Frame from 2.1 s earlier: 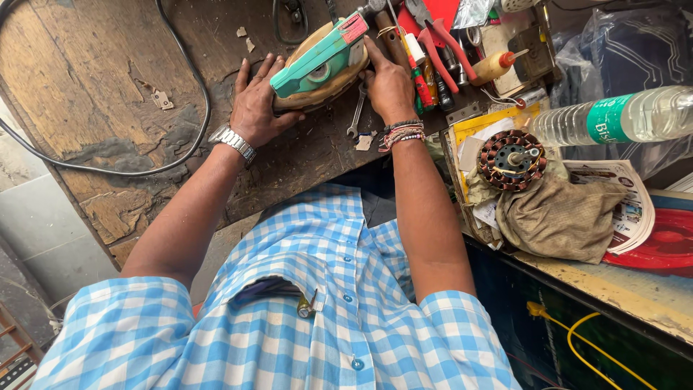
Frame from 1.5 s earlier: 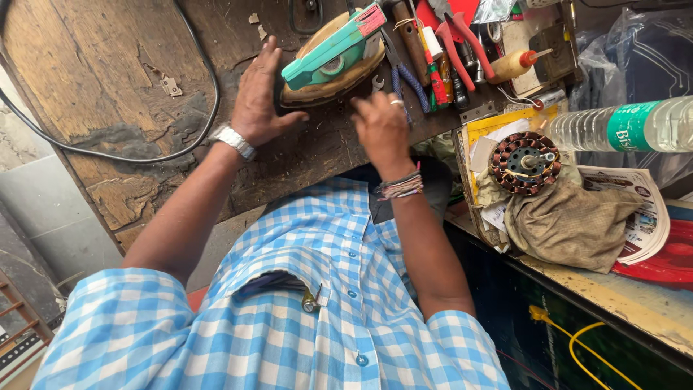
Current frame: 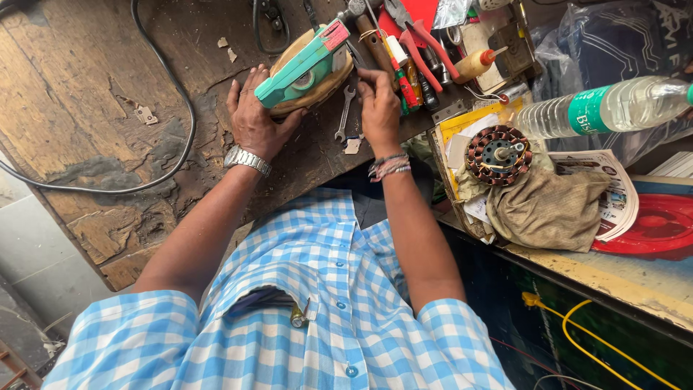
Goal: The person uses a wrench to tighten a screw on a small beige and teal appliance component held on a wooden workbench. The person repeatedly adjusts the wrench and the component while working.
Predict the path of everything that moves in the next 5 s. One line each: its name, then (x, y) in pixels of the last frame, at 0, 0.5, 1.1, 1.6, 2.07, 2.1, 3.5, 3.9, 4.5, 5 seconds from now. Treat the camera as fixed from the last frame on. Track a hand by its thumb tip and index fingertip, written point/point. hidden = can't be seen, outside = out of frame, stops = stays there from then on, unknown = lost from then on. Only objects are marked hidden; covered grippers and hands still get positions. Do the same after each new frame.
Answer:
right hand: (359, 84)/(361, 76) (352, 79)/(355, 73) (348, 77)/(354, 71) (295, 81)/(311, 86) (311, 79)/(312, 82) (311, 79)/(312, 81) (315, 90)/(316, 91) (306, 80)/(312, 84) (304, 76)/(312, 81) (290, 76)/(309, 85)

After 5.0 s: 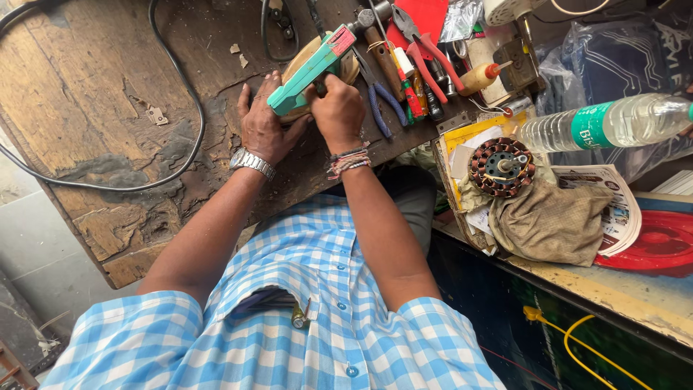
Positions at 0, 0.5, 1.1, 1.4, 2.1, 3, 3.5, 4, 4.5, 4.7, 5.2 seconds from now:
left hand: (306, 120)/(279, 77) (306, 119)/(281, 76) (307, 119)/(281, 77) (306, 119)/(283, 76) (309, 124)/(283, 79) (310, 127)/(281, 76) (295, 138)/(274, 88) (301, 125)/(280, 87) (316, 128)/(280, 73) (315, 119)/(285, 74) (315, 117)/(282, 74)
right hand: (304, 82)/(323, 90) (314, 81)/(324, 85) (310, 80)/(324, 88) (322, 81)/(328, 87) (361, 116)/(367, 109) (359, 54)/(356, 50) (372, 67)/(366, 47) (364, 73)/(354, 47) (359, 113)/(370, 100) (338, 143)/(354, 125) (341, 135)/(359, 111)

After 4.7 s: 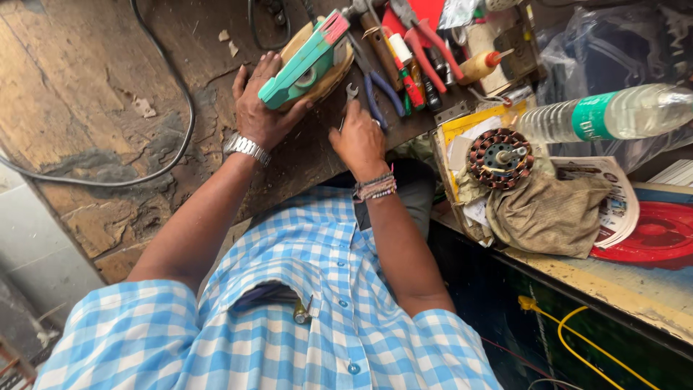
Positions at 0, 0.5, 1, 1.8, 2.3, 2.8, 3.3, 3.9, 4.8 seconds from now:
small silver open-ended wrench: (348, 108) (345, 106) (363, 87) (331, 76) (329, 71) (331, 70) (322, 74) stops
right hand: (334, 130)/(351, 110) (337, 121)/(356, 96) (362, 94)/(372, 93) (335, 81)/(332, 70) (333, 74)/(323, 63) (340, 77)/(332, 66) (327, 80)/(321, 68) (315, 78)/(321, 76) (335, 78)/(322, 67)

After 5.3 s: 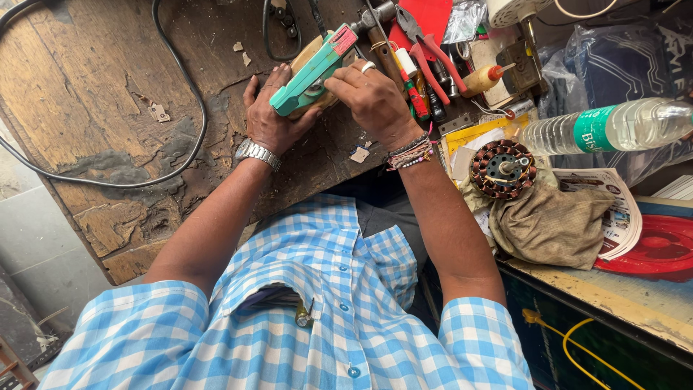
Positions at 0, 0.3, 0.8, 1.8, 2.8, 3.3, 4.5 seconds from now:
small silver open-ended wrench: (329, 86) (330, 86) (332, 87) (346, 80) (319, 147) stops
left hand: (318, 112)/(285, 66) (318, 112)/(285, 67) (319, 113)/(286, 67) (318, 112)/(285, 67) (320, 75)/(301, 57) (321, 75)/(306, 52) (321, 86)/(311, 70)
right hand: (339, 88)/(328, 79) (323, 86)/(329, 85) (347, 91)/(335, 79) (344, 83)/(349, 78) (327, 142)/(329, 136) (325, 103)/(326, 103) (325, 110)/(324, 103)

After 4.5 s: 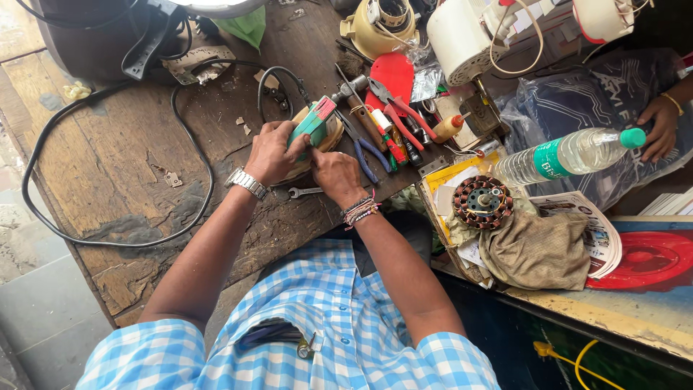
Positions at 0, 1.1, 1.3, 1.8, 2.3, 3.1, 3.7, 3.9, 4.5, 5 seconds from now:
right hand: (312, 159)/(311, 153) (314, 162)/(309, 152) (313, 162)/(309, 149) (312, 161)/(309, 151) (310, 162)/(307, 151) (320, 118)/(318, 105) (310, 164)/(309, 148) (307, 165)/(309, 153) (301, 170)/(306, 155) (315, 157)/(303, 141)

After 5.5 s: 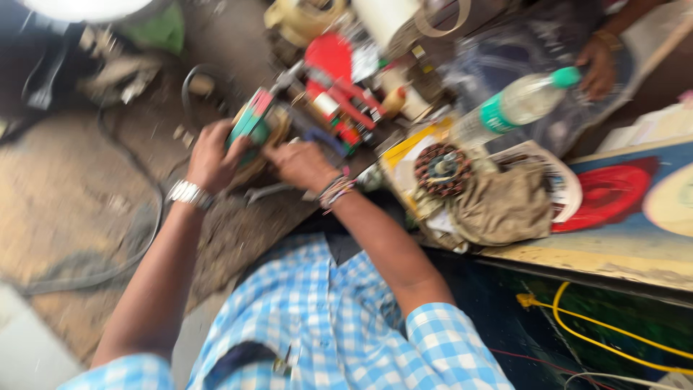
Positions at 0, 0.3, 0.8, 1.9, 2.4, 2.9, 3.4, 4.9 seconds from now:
teal and beige electric iron: (256, 130) (237, 133) stops
small silver open-ended wrench: (271, 190) (258, 183) (259, 193) (247, 131) (239, 133) (238, 135) (238, 137) hidden
left hand: (245, 139)/(235, 123) (196, 158)/(191, 146) (251, 180)/(206, 136) stops
right hand: (270, 166)/(261, 148) (284, 181)/(276, 162) (282, 185)/(283, 178) (265, 132)/(257, 124) (259, 129)/(249, 126) (252, 132)/(250, 129) (241, 141)/(257, 143) (247, 131)/(246, 128)

